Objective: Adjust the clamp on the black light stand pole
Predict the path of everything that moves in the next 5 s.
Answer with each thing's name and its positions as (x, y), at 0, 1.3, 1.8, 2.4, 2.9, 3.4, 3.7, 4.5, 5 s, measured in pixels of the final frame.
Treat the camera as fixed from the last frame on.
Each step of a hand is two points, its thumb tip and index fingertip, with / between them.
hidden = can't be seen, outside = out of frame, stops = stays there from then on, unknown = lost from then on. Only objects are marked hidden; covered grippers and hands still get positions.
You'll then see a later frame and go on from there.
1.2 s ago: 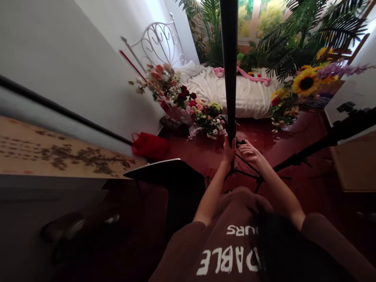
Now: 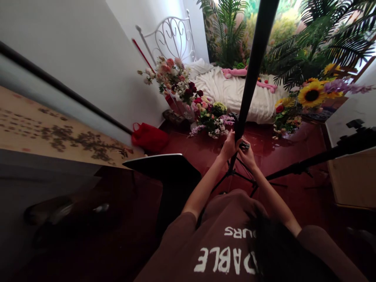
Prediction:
black light stand with cable: (329, 155) (329, 155) (329, 155) (329, 155) (329, 155) (329, 155) (352, 143) (352, 142) (348, 142)
left hand: (241, 140)/(239, 136) (245, 118)/(243, 113) (244, 118)/(246, 116) (240, 142)/(237, 138) (242, 164)/(242, 162) (294, 162)/(295, 157) (308, 165)/(311, 161) (305, 167)/(305, 164) (305, 168)/(304, 163)
right hand: (237, 147)/(241, 141) (251, 144)/(256, 150) (246, 146)/(246, 149) (248, 145)/(244, 155) (276, 164)/(273, 169) (301, 172)/(298, 175) (313, 172)/(309, 172) (307, 174)/(309, 173) (337, 164)/(336, 162)

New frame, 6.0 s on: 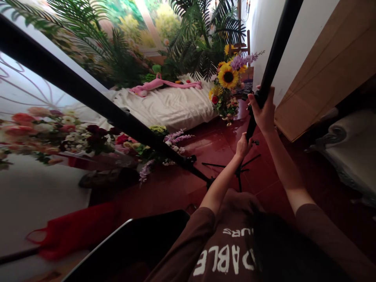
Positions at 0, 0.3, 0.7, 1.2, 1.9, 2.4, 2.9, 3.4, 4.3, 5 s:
black light stand: (126, 123) (126, 123) (126, 123) (126, 123) (126, 123) (126, 123) (126, 123) (126, 123) (134, 127) (140, 129)
black light stand with cable: (261, 98) (261, 99) (259, 102) (261, 102) (259, 103) (257, 107) (256, 108) (257, 107) (254, 117) (254, 117)
left hand: (251, 138)/(248, 134) (252, 138)/(248, 132) (252, 139)/(247, 133) (252, 140)/(247, 132) (251, 139)/(247, 135) (251, 138)/(246, 134) (250, 139)/(246, 134) (246, 144)/(245, 139) (171, 162)/(180, 155) (180, 159)/(181, 155)
right hand: (253, 98)/(257, 85) (247, 108)/(255, 99) (244, 123)/(251, 115) (244, 125)/(251, 115) (256, 146)/(253, 141) (257, 145)/(257, 141) (258, 139)/(255, 145) (259, 140)/(252, 151) (200, 153)/(200, 165) (193, 153)/(196, 157)

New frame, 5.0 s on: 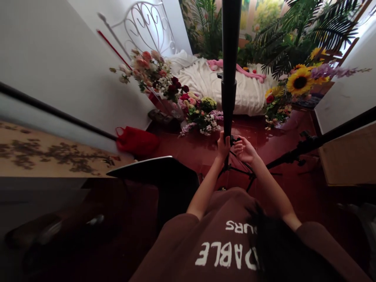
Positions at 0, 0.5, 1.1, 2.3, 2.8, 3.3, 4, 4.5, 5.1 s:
right hand: (239, 138)/(241, 143) (236, 140)/(237, 143) (242, 124)/(242, 116) (224, 129)/(227, 114) (224, 129)/(227, 114) (228, 138)/(230, 125) (238, 139)/(237, 139) (235, 144)/(237, 143) (236, 138)/(236, 147)

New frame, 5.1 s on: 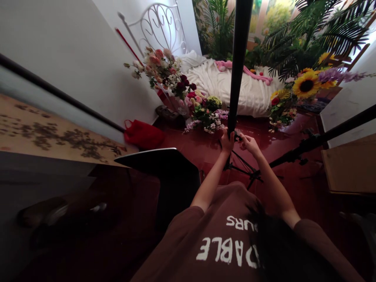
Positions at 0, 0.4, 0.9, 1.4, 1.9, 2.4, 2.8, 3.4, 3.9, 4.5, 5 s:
black light stand: (234, 96) (235, 94) (242, 88) stops
black light stand with cable: (328, 136) (328, 136) (328, 136) (336, 127) (343, 123) (342, 124) (342, 124) (348, 122) (353, 119) (354, 120) (351, 120)
left hand: (232, 131)/(230, 128) (231, 146)/(228, 141) (285, 158)/(286, 151) (299, 154)/(298, 152) (297, 155)/(296, 150) stops
right hand: (239, 132)/(239, 142) (258, 151)/(258, 155) (298, 162)/(297, 166) (307, 162)/(297, 166) (309, 158)/(298, 166) (304, 159)/(304, 164) (302, 157)/(300, 161) (298, 154)/(301, 149) (305, 135)/(301, 142) (327, 121)/(321, 124) (303, 159)/(302, 156)

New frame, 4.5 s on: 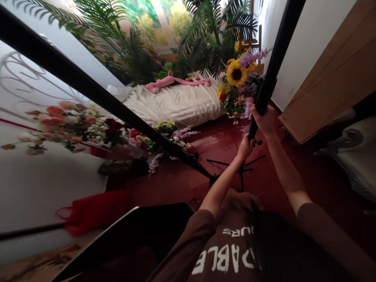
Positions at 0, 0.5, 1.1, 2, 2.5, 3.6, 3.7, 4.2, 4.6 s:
black light stand: (133, 120) (133, 120) (133, 120) (133, 120) (133, 120) (133, 120) (133, 120) (139, 123) (142, 122)
black light stand with cable: (264, 96) (264, 97) (263, 98) (263, 97) (263, 98) (261, 106) stops
left hand: (253, 140)/(251, 135) (253, 139)/(251, 135) (253, 139)/(251, 135) (253, 139)/(251, 136) (253, 139)/(252, 136) (189, 170)/(175, 171) (190, 164)/(179, 163) (195, 155)/(188, 153) (196, 152)/(189, 150)
right hand: (248, 106)/(249, 109) (256, 142)/(255, 139) (261, 141)/(259, 140) (260, 139)/(258, 145) (260, 137)/(259, 149) (248, 142)/(243, 143) (238, 142)/(232, 143) (200, 153)/(199, 159) (200, 146)/(196, 158)

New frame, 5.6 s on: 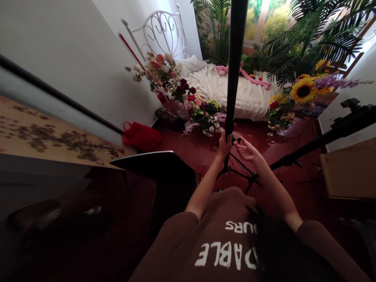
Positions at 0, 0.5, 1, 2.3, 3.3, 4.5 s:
right hand: (240, 138)/(237, 142) (236, 142)/(238, 140) (227, 132)/(230, 124) (227, 113)/(236, 93) (239, 138)/(238, 138) (238, 137)/(236, 149)

